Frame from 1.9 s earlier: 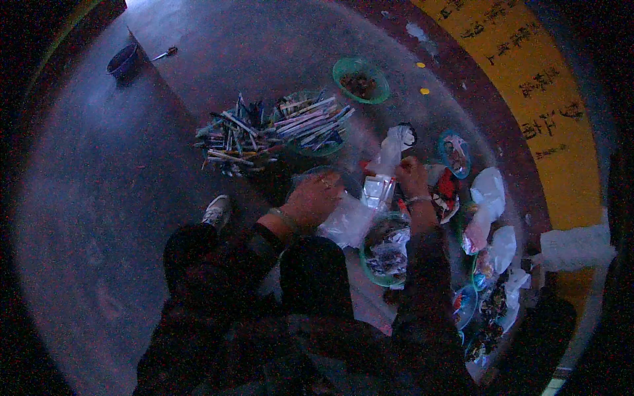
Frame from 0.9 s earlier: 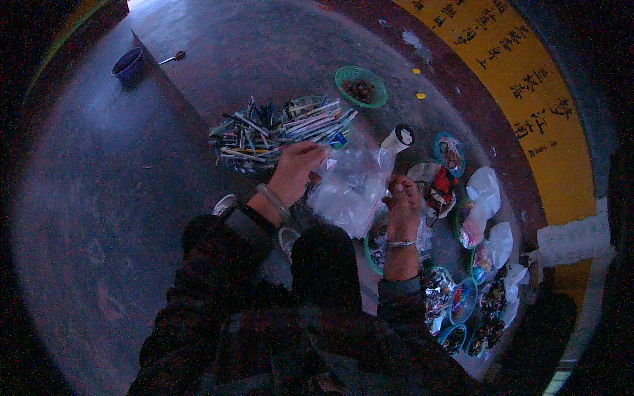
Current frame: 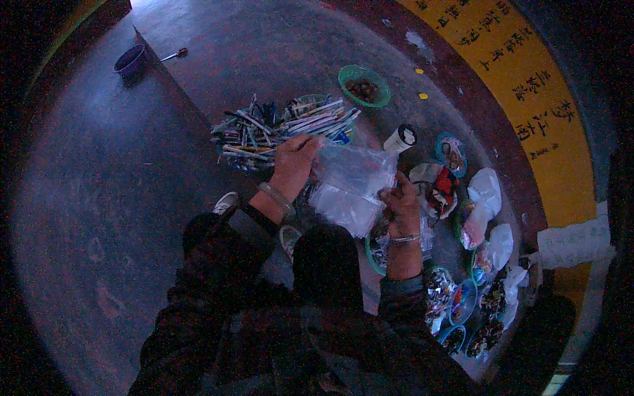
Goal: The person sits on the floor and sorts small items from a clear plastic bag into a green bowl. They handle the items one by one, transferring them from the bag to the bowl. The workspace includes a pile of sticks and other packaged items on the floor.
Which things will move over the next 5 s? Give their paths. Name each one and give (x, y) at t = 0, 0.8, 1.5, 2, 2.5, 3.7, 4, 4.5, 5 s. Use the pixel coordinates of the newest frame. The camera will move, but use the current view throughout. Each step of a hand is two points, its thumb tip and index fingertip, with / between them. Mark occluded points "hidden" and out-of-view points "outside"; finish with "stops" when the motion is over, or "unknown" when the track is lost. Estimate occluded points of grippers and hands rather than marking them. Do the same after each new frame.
empty clear plastic bag: (355, 171) (366, 179) (361, 190) (352, 207) (345, 203) (343, 205) (343, 205) (343, 205) hidden
empty clear plastic bag: hidden hidden hidden hidden hidden hidden (374, 145) (382, 193) (356, 182)
left hand: (322, 140)/(322, 148) (334, 161)/(336, 163) (337, 161)/(334, 172) (338, 187)/(338, 173) (334, 211)/(343, 198) (335, 198)/(337, 184) (336, 196)/(338, 183) (339, 173)/(338, 169) (331, 174)/(337, 171)
right hand: (386, 191)/(391, 179) (410, 182)/(407, 183) (393, 198)/(392, 198) (375, 212)/(373, 214) (350, 216)/(359, 205) (356, 140)/(360, 139) (380, 151)/(383, 150) (408, 205)/(408, 197) (390, 221)/(386, 211)

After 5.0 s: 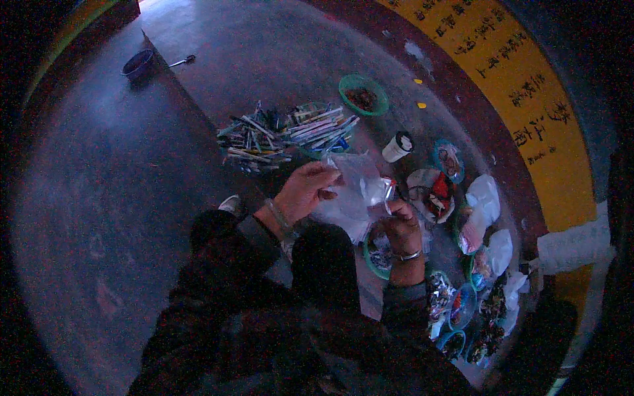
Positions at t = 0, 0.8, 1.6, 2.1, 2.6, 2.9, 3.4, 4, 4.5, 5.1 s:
empty clear plastic bag: (357, 183) (361, 193) (368, 193) (359, 189) (357, 187) (353, 187) (343, 171) (346, 171) (345, 185) (348, 188)
left hand: (332, 175)/(338, 172) (344, 186)/(345, 180) (344, 180)/(345, 184) (342, 176)/(346, 181) (338, 167)/(343, 175) (334, 161)/(341, 171) (313, 146)/(321, 149) (306, 143)/(316, 145) (325, 155)/(332, 165) (323, 156)/(319, 147)
right hand: (389, 221)/(385, 211) (381, 188)/(384, 180) (399, 186)/(407, 179) (392, 177)/(392, 168) (393, 185)/(393, 180) (390, 180)/(392, 178) (407, 185)/(391, 175) (386, 187)/(387, 182) (395, 183)/(395, 180) (395, 184)/(392, 184)

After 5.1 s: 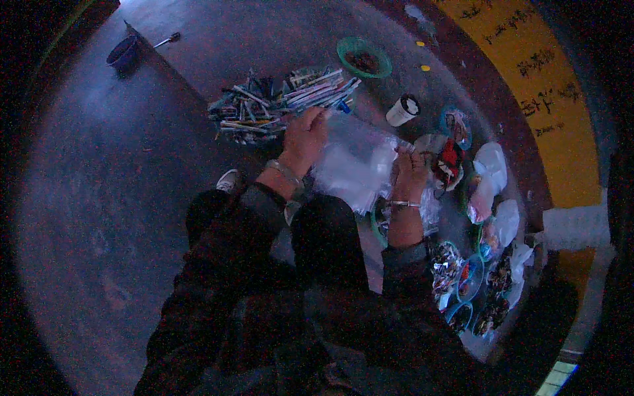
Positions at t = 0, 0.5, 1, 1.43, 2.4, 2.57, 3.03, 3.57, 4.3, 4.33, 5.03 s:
empty clear plastic bag: (358, 156) (350, 177) (353, 169) (350, 169) (373, 185) (373, 185) (373, 185) hidden hidden hidden hidden
clear zip bag of dark and silver pieces: hidden hidden hidden (418, 210) (418, 210) (418, 210) (419, 207) (422, 201) (407, 166) stops
left hand: (326, 122)/(320, 114) (333, 171)/(338, 161) (331, 187)/(341, 171) (331, 194)/(338, 169) (359, 165)/(358, 146) (358, 175)/(357, 157) (350, 176)/(349, 166) (385, 181)/(384, 173) (382, 162)/(382, 156) (382, 160)/(382, 157) (380, 157)/(380, 159)
right hand: (405, 151)/(402, 151) (370, 183)/(375, 179) (349, 198)/(357, 178) (343, 201)/(354, 178) (426, 227)/(433, 216) (406, 227)/(416, 215) (409, 226)/(414, 223) (410, 212)/(410, 206) (423, 214)/(434, 209) (422, 212)/(432, 207) (415, 203)/(425, 197)

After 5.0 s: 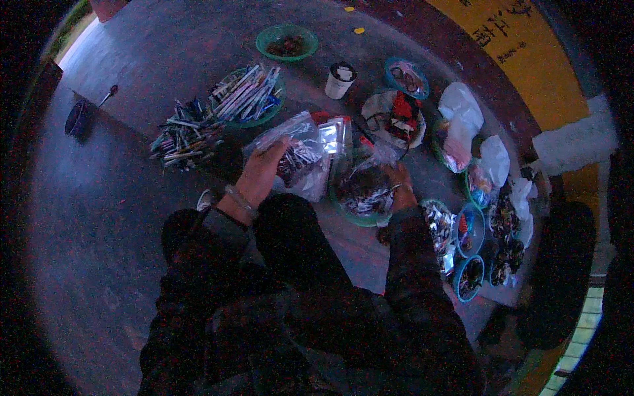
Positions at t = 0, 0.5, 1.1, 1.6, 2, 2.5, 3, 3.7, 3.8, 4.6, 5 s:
clear zip bag of dark and silver pieces: (294, 151) (288, 157) (293, 152) (292, 156) (295, 151) (293, 151) (283, 155) (279, 156) (279, 156) (282, 158) (285, 159)
clear zip bag of thin silvery pieces: (371, 176) (371, 172) (406, 164) (443, 172) (420, 176) (425, 179) stops
clear bag of dark brown pieces: hidden hidden hidden (366, 182) (366, 182) (366, 182) (366, 182) (363, 180) (361, 180) (364, 179) (382, 171)
left hand: (286, 145)/(296, 145) (283, 146)/(294, 146) (284, 149)/(292, 144) (274, 154)/(284, 143) (278, 143)/(286, 149) (277, 145)/(286, 149) (270, 158)/(279, 146) (277, 149)/(285, 146) (277, 147)/(285, 145) (279, 155)/(282, 146) (277, 150)/(285, 147)
right hand: (383, 168)/(393, 159) (388, 171)/(394, 168) (428, 165)/(436, 159) (462, 168)/(471, 169) (431, 182)/(434, 180) (430, 178)/(436, 174) (390, 182)/(400, 173) (378, 177)/(380, 171) (378, 180)/(379, 173) (372, 164)/(381, 167) (400, 156)/(405, 158)

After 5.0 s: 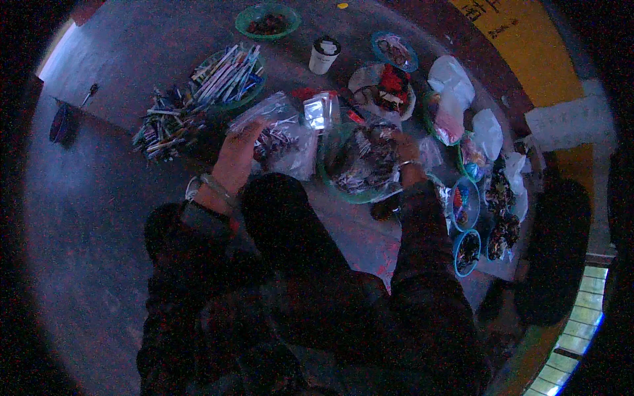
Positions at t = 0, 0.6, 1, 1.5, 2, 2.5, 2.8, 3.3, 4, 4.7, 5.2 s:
clear bag of dark brown pieces: (374, 147) (411, 145) (409, 153) (409, 152) (414, 150) (414, 150) hidden hidden hidden hidden hidden
clear bag of brownish pieces: hidden (354, 155) hidden hidden hidden (346, 163) (377, 153) (414, 145) (413, 151) stops
small clear bag of dark pieces: hidden hidden hidden hidden hidden hidden hidden (369, 167) (369, 167) (379, 147) (307, 140)
left hand: (262, 126)/(271, 123) (264, 121)/(274, 124) (263, 122)/(275, 128) (263, 126)/(273, 121) (262, 123)/(274, 124) (260, 137)/(266, 116) (267, 134)/(269, 123) (262, 128)/(270, 123) (261, 132)/(268, 125) (260, 123)/(268, 123) (287, 142)/(290, 117)
right hand: (393, 131)/(398, 133) (423, 142)/(427, 145) (414, 152)/(419, 154) (415, 145)/(419, 147) (375, 181)/(384, 182) (354, 160)/(362, 159) (395, 145)/(402, 144) (423, 142)/(432, 143) (398, 168)/(408, 169) (394, 154)/(398, 148) (340, 128)/(340, 117)

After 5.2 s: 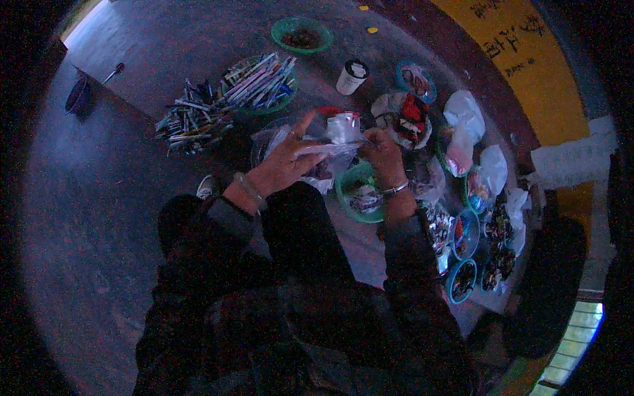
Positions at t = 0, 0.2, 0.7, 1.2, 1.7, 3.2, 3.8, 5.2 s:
clear zip bag of dark and silver pieces: (295, 150) (298, 157) (302, 160) (299, 162) (302, 161) (303, 162) (307, 161) (301, 162)
small clear bag of dark pieces: (337, 155) (332, 152) (320, 149) (317, 150) (321, 150) (321, 150) (324, 150) (318, 150)
small clear bag of striped pieces: (364, 199) (364, 199) (364, 199) (369, 192) (377, 188) (382, 185) hidden hidden
left hand: (317, 155)/(322, 132) (316, 152)/(320, 144) (304, 141)/(306, 135) (301, 142)/(303, 138) (300, 148)/(307, 140) (298, 150)/(308, 140) (308, 146)/(307, 141) (304, 147)/(306, 139)
right hand: (363, 149)/(364, 138) (355, 150)/(351, 140) (364, 209)/(362, 189) (374, 192)/(373, 190) (390, 198)/(392, 193) (403, 174)/(404, 173) (368, 201)/(370, 191) (371, 194)/(368, 180)

